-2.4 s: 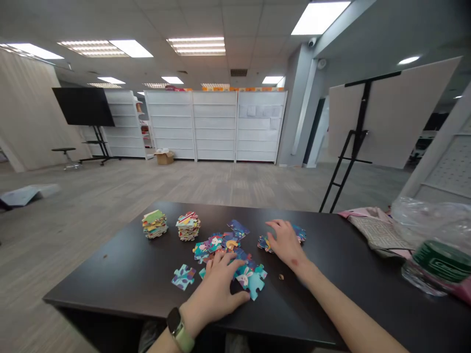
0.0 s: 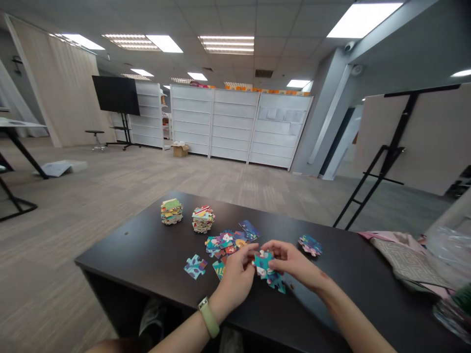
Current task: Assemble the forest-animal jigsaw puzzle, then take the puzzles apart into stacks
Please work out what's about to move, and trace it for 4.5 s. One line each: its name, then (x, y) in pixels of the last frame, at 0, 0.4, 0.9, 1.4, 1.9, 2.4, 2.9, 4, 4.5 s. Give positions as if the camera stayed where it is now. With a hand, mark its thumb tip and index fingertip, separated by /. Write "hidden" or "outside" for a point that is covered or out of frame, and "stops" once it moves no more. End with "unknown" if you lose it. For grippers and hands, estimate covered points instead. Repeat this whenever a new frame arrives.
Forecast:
teal puzzle piece bunch: (263, 263) (274, 285) (271, 252) (273, 250) (272, 246) (284, 242) (282, 240) (286, 243) (286, 243)
orange and teal puzzle pieces: (220, 267) (220, 267) (220, 267) (220, 267) (220, 267) (220, 267) (220, 267) (225, 270) (228, 271)
light blue puzzle piece: (195, 266) (195, 266) (195, 266) (195, 266) (195, 266) (195, 266) hidden (207, 254) (209, 258)
left hand: (252, 267)/(262, 247) (272, 294)/(278, 281) (283, 306)/(281, 281) (283, 307)/(281, 281) (272, 297)/(274, 282) (261, 289)/(268, 279) (225, 252)/(227, 238) (209, 257)/(214, 240) (207, 270)/(217, 249)
right hand: (268, 265)/(262, 255) (281, 282)/(272, 270) (277, 253)/(277, 236) (275, 259)/(267, 237) (277, 254)/(266, 236) (287, 245)/(282, 234) (291, 241)/(283, 230) (241, 257)/(235, 237) (235, 255)/(229, 236)

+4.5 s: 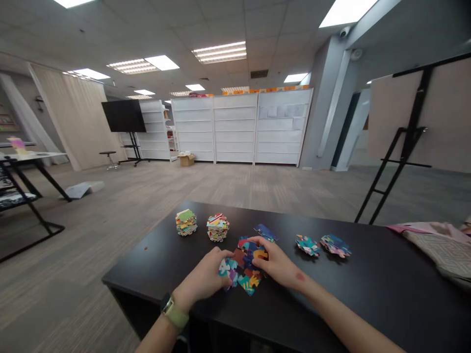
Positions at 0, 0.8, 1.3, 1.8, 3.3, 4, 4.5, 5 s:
purple multicolored puzzle piece bunch: (246, 255) (263, 235) (241, 237) (232, 254) (283, 254) (290, 256) stops
dark blue puzzle pieces: (265, 232) (265, 232) (265, 232) (265, 232) (265, 232) (241, 262) (247, 259) (250, 252)
orange and teal puzzle pieces: (250, 281) (254, 278) (254, 278) (254, 278) (258, 277) (221, 278) (224, 289) (224, 289)
light blue puzzle piece: (228, 269) (240, 252) (239, 254) hidden hidden hidden hidden hidden
left hand: (228, 282)/(235, 258) (245, 265)/(239, 251) (244, 270)/(240, 248) (235, 270)/(237, 234) (260, 309)/(269, 279) (231, 308)/(230, 275) (242, 270)/(248, 250) (243, 254)/(246, 250)
right hand: (255, 263)/(246, 243) (264, 236)/(258, 225) (247, 245)/(239, 229) (238, 264)/(232, 250) (290, 257)/(281, 247) (262, 289)/(246, 273) (261, 269)/(254, 256) (260, 251)/(255, 251)

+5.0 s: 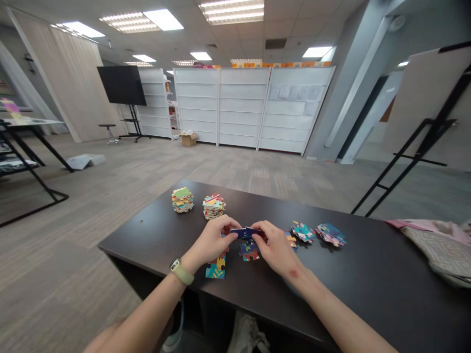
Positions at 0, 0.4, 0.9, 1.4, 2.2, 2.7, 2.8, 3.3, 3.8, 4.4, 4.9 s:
purple multicolored puzzle piece bunch: (291, 240) (291, 240) (291, 240) (291, 240) (291, 240) (291, 240) (291, 240) (291, 240) (280, 238) (261, 239) (251, 242)
dark blue puzzle pieces: (245, 232) (231, 239) (219, 234) (226, 231) (229, 242) (226, 224) (223, 227) (244, 245) (250, 248) (239, 235) hidden
orange and teal puzzle pieces: (216, 267) (216, 267) (216, 267) (231, 262) (233, 270) (239, 269) (239, 262) hidden hidden hidden hidden
left hand: (238, 234)/(241, 230) (230, 234)/(232, 229) (221, 240)/(224, 227) (228, 235)/(232, 223) (234, 250)/(234, 239) (232, 226)/(229, 214) (229, 226)/(227, 216) (236, 256)/(249, 240) (242, 256)/(255, 241) (234, 240)/(242, 227) (249, 249)/(254, 227)
right hand: (256, 233)/(251, 233) (249, 239)/(246, 241) (253, 256)/(242, 241) (245, 253)/(236, 240) (246, 266)/(237, 252) (247, 267)/(238, 240) (248, 262)/(240, 237) (254, 261)/(248, 238) (289, 248)/(275, 230) (265, 249)/(252, 229) (294, 220)/(296, 203)

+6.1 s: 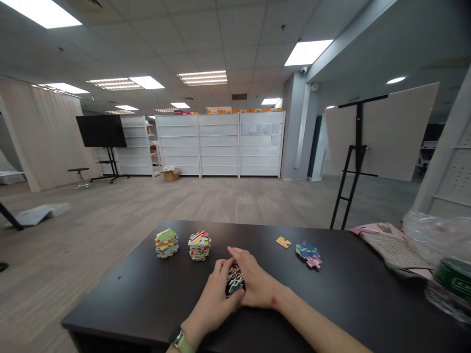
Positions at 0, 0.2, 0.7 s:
yellow puzzle piece: (283, 242) (283, 242) outside
right hand: (237, 305)/(229, 250) (260, 258)/(255, 235) outside

